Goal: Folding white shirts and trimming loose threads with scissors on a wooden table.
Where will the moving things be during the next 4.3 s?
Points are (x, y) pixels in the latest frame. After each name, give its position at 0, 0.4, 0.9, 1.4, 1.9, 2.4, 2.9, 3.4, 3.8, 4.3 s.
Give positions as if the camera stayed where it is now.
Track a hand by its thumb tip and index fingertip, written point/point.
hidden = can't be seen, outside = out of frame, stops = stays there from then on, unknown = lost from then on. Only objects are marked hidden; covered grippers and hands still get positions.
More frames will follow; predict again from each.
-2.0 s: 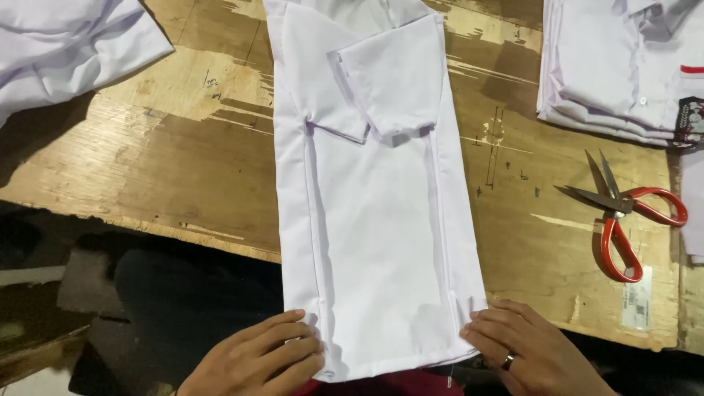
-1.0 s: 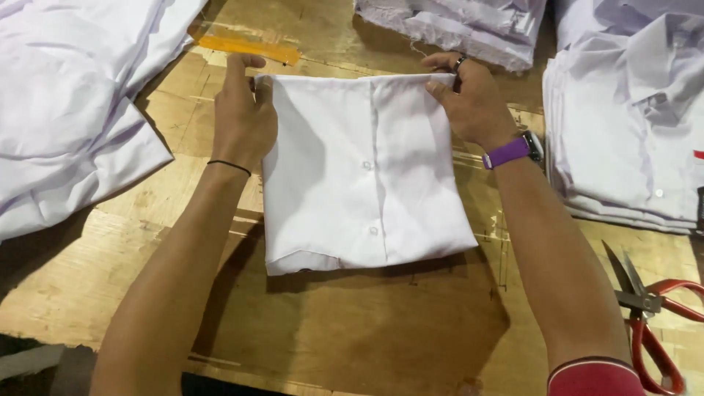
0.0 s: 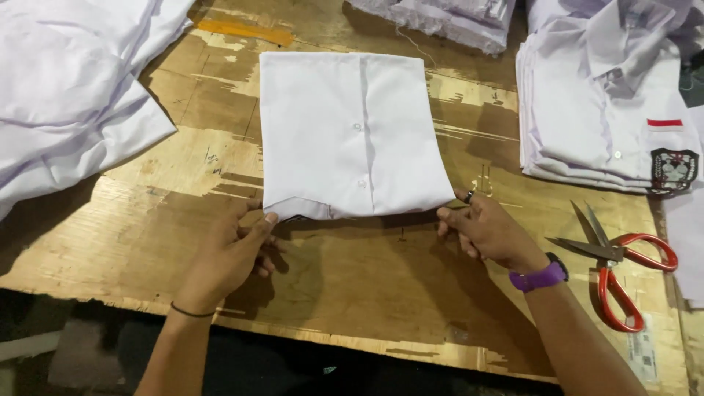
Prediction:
white collared shirt with flag patch and badge: (352, 136) (351, 156) (347, 162) stops
left hand: (274, 214)/(268, 205) (272, 230)/(267, 243) (338, 217)/(314, 172) (343, 120)/(329, 78) (339, 118)/(322, 82) (337, 111)/(319, 77) (340, 115)/(324, 90) (322, 106)/(306, 71) (323, 105)/(302, 68) (318, 124)/(290, 94)
right hand: (437, 206)/(441, 193) (439, 211)/(447, 230) (364, 206)/(368, 167) (347, 110)/(343, 80) (342, 107)/(338, 79) (342, 105)/(348, 78) (340, 107)/(351, 90) (335, 110)/(331, 89) (333, 105)/(337, 78) (360, 113)/(372, 88)

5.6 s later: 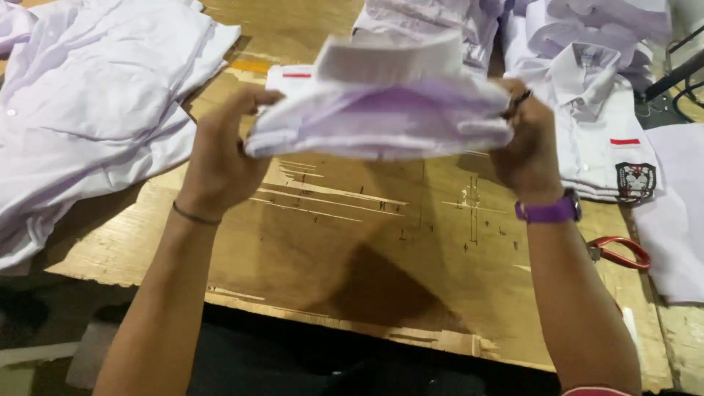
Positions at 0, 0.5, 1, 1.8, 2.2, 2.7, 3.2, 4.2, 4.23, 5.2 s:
white collared shirt with flag patch and badge: (380, 105) (353, 185) (353, 186) (355, 190) (355, 196) (358, 201) (356, 205) stops
left hand: (276, 130)/(279, 101) (307, 258)/(309, 226) (282, 220)/(266, 215) (276, 229)/(264, 219) (284, 251)/(275, 255) (319, 269)/(299, 232) (350, 285)/(353, 279) (330, 153)/(315, 124) (331, 153)/(314, 125) (306, 142)/(293, 124)
right hand: (464, 115)/(478, 92) (420, 249)/(418, 216) (431, 213)/(445, 202) (431, 227)/(443, 206) (433, 234)/(442, 219) (406, 269)/(413, 236) (401, 280)/(388, 263) (361, 167)/(369, 142) (358, 165)/(367, 140) (393, 134)/(398, 121)

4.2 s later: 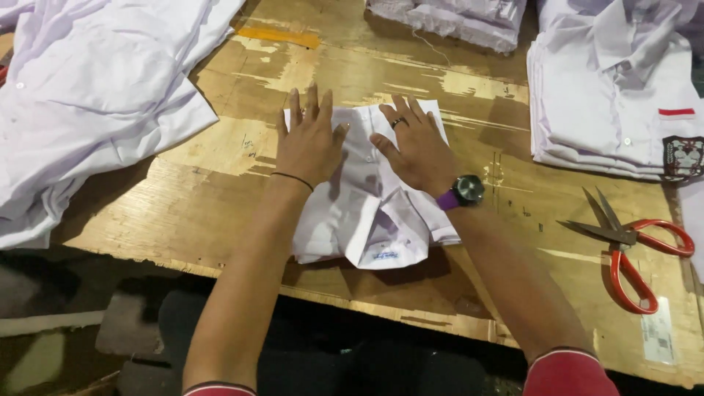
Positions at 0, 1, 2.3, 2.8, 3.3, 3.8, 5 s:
white collared shirt with flag patch and badge: (370, 183) (375, 184) (326, 115) (382, 178) (390, 196) (397, 198) (390, 201)
left hand: (344, 125)/(327, 96) (318, 115)/(305, 95) (269, 64)/(256, 70) (363, 256)/(365, 259) (308, 186)/(284, 171) (322, 143)/(306, 138) (351, 186)/(350, 153)
right hand: (373, 138)/(383, 111) (412, 105)/(418, 91) (500, 91)/(504, 87) (488, 97)/(493, 93) (443, 157)/(463, 167) (442, 158)/(459, 150) (422, 171)/(412, 158)

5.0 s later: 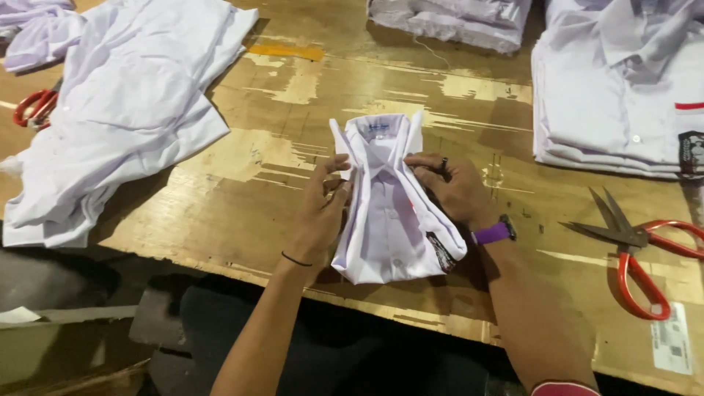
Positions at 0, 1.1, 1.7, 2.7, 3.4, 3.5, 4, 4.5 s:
left hand: (348, 186)/(347, 155) (418, 260)/(401, 212) (435, 299)/(422, 246) (438, 319)/(435, 266) (423, 307)/(437, 263) (426, 315)/(438, 265) (362, 242)/(364, 210) (375, 180)/(331, 141)
right hand: (416, 170)/(406, 158) (378, 195)/(376, 154) (331, 159)/(338, 123) (317, 162)/(315, 140) (319, 163)/(316, 137) (319, 164)/(315, 136) (413, 141)/(423, 112) (376, 202)/(401, 150)

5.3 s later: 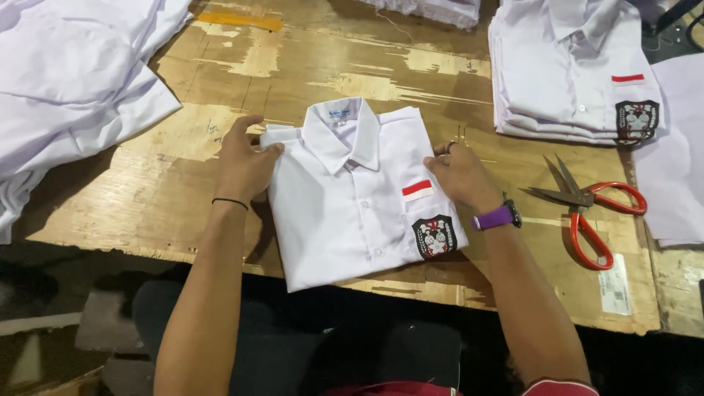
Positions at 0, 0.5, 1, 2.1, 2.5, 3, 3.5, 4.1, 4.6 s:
left hand: (279, 146)/(259, 118) (283, 114)/(278, 116) (275, 144)/(246, 119) (396, 249)/(379, 204) (397, 253)/(385, 206) (320, 153)/(298, 120) (277, 163)/(255, 140) (298, 215)/(280, 185) (321, 236)/(289, 195)
right hand: (426, 163)/(431, 157) (405, 109)/(417, 115) (420, 136)/(429, 135) (345, 152)/(355, 140) (345, 147)/(355, 142) (373, 136)/(390, 112) (439, 120)/(442, 109) (435, 192)/(446, 199) (407, 216)/(424, 179)

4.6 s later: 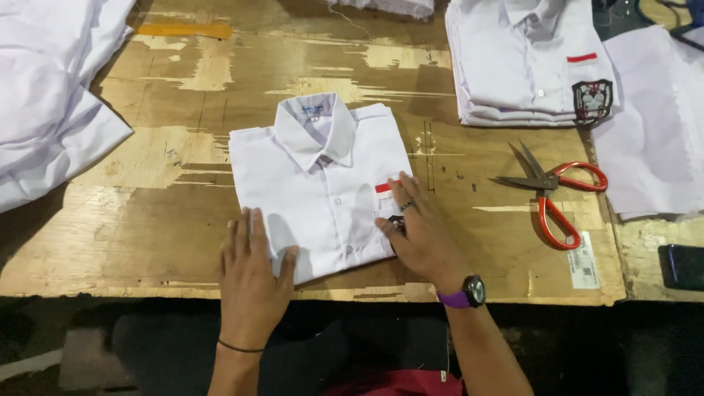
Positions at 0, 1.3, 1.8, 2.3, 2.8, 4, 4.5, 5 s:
white collared shirt with flag patch and badge: (328, 191) (339, 223) (336, 181) (339, 186) (330, 187) (330, 182) (333, 187) (336, 186)
left hand: (293, 250)/(256, 211) (258, 181)/(226, 166) (238, 138)/(223, 118) (272, 138)/(254, 112) (266, 124)/(267, 117) (249, 116)/(246, 122) (232, 118)/(221, 121) (260, 195)/(233, 170)
right hand: (378, 218)/(392, 178) (394, 172)/(415, 162) (388, 119)/(404, 114) (348, 136)/(361, 113) (290, 123)/(311, 116) (303, 109)/(315, 124) (327, 89)/(339, 87) (399, 141)/(410, 158)

